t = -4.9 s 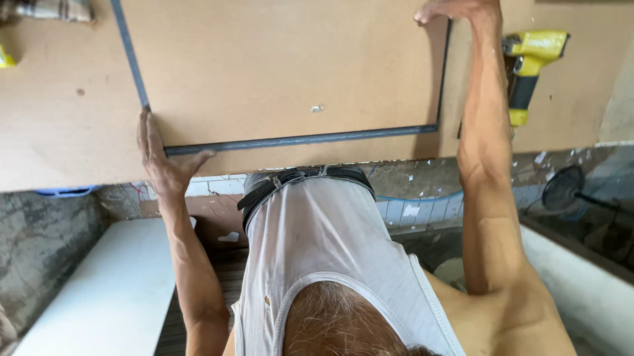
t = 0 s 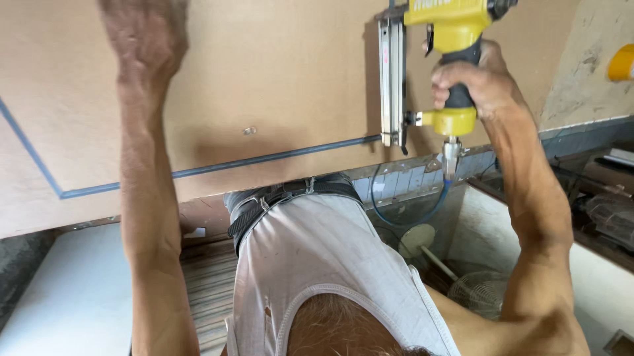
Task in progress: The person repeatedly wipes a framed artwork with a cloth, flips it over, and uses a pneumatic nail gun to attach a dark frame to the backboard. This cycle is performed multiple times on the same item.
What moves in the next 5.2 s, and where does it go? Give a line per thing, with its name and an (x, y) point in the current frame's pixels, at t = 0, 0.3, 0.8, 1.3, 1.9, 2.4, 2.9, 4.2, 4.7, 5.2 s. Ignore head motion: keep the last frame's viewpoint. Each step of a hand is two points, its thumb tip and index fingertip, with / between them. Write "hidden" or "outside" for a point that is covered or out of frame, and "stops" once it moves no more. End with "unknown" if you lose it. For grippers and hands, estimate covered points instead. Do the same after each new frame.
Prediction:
yellow pneumatic nail gun: (441, 59) (420, 20) (427, 14) (337, 15) (314, 12) outside outside (77, 49) (106, 118) (111, 119)
right hand: (440, 77)/(434, 54) (417, 34)/(409, 12) (418, 37)/(417, 13) (328, 51)/(324, 22) (308, 55)/(302, 22) (153, 20)/outside (144, 16)/outside (106, 101)/(95, 64) (130, 158)/(118, 124) (137, 162)/(130, 128)

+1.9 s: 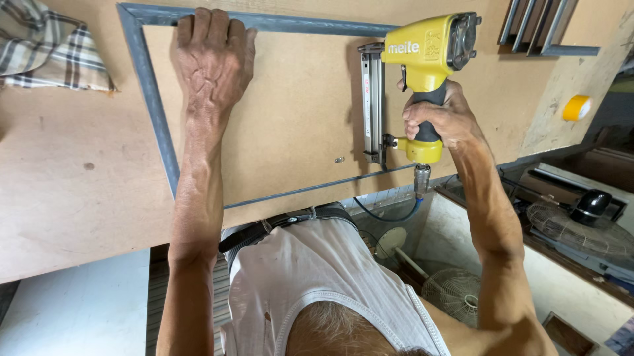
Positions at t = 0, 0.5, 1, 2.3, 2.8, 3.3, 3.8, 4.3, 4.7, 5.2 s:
yellow pneumatic nail gun: (416, 84) (325, 42) (327, 39) (284, 93) (278, 139) (277, 139) (322, 174) (315, 183) (325, 187) (374, 192)
left hand: (247, 37)/(231, 32) (239, 49)/(211, 22) (247, 43)/(220, 14) (225, 131)/(186, 104) (218, 169)/(194, 155) (219, 163)/(195, 149) (226, 180)/(216, 163) (225, 175)/(225, 162) (228, 174)/(227, 160) (298, 170)/(303, 152)
right hand: (407, 114)/(401, 88) (320, 89)/(305, 57) (317, 88)/(304, 56) (278, 151)/(262, 118) (274, 192)/(258, 162) (275, 195)/(264, 165) (323, 217)/(309, 189) (312, 228)/(299, 199) (321, 230)/(310, 202) (367, 227)/(362, 203)

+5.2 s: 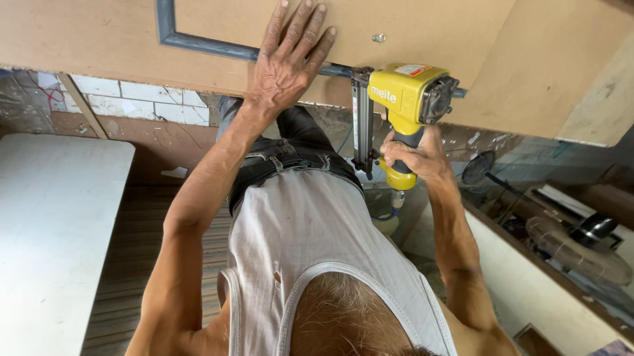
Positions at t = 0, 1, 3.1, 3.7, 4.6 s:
yellow pneumatic nail gun: (401, 114) (434, 127) (523, 64) stops
dark picture frame with backboard: (332, 15) (332, 15) outside (384, 21) outside
left hand: (315, 63)/(328, 32) (326, 74)/(337, 43) outside outside (492, 42)/(517, 25)
right hand: (387, 147)/(385, 118) (413, 157)/(417, 129) (502, 70)/(517, 53) (444, 128)/(445, 125) (587, 74)/(581, 78)

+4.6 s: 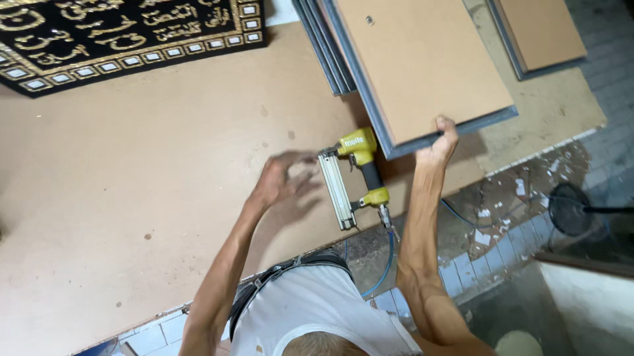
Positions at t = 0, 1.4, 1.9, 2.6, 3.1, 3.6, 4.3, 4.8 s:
dark picture frame with backboard: (416, 54) (373, 54) stops
dark picture frame with glass and white inner border: hidden hidden hidden outside (158, 210) (165, 212) stops
plaid cloth: hidden outside outside outside outside outside (281, 196) (218, 186)
left hand: (307, 175)/(313, 155) outside unknown
right hand: (443, 121)/(444, 125) (84, 162)/(92, 156) outside outside (278, 216)/(280, 201) (243, 272)/(244, 244) (260, 209)/(285, 181) (217, 218)/(210, 169)

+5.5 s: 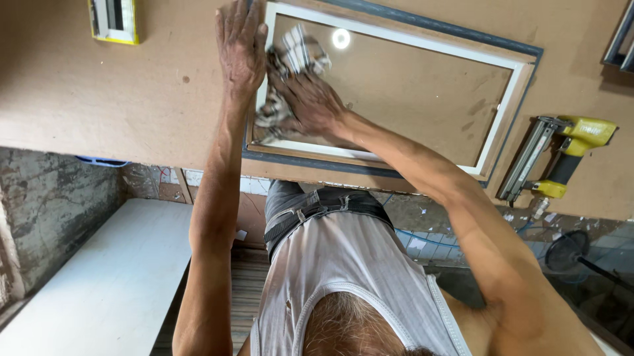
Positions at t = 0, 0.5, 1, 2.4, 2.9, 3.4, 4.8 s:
plaid cloth: (289, 81) (440, 130) (447, 147) outside outside outside hidden
black and gold calligraphy panel with brown back: hidden hidden hidden hidden hidden outside (388, 91)
left hand: (262, 21)/outside (251, 26)/outside (247, 29)/(236, 5) (261, 3)/outside outside outside (250, 101)/(237, 77)
right hand: (270, 126)/(267, 74) (404, 122)/(448, 114) (409, 149)/(461, 128) (391, 79)/(411, 35) unknown

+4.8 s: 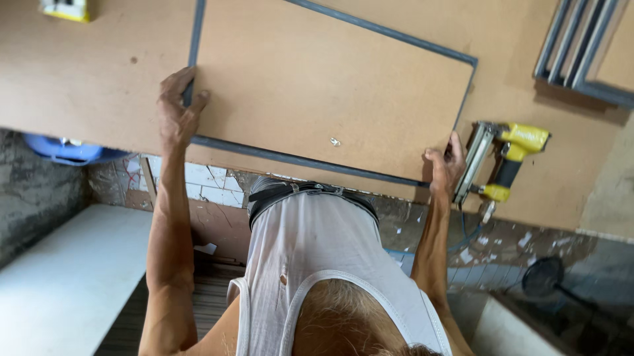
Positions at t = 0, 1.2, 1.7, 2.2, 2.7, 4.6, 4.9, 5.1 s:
yellow pneumatic nail gun: (503, 156) (503, 156) (503, 156) (503, 156) (503, 156) (473, 198) stops
black and gold calligraphy panel with brown back: (327, 84) (316, 101) (317, 96) (318, 99) (318, 98) (316, 130) stops
left hand: (205, 96)/(193, 72) (219, 15)/outside (223, 139)/(184, 98) (231, 151)/(191, 108) (231, 151)/(182, 100) unknown
right hand: (431, 152)/(452, 133) (418, 190)/(436, 170) (444, 99)/(438, 101) unknown

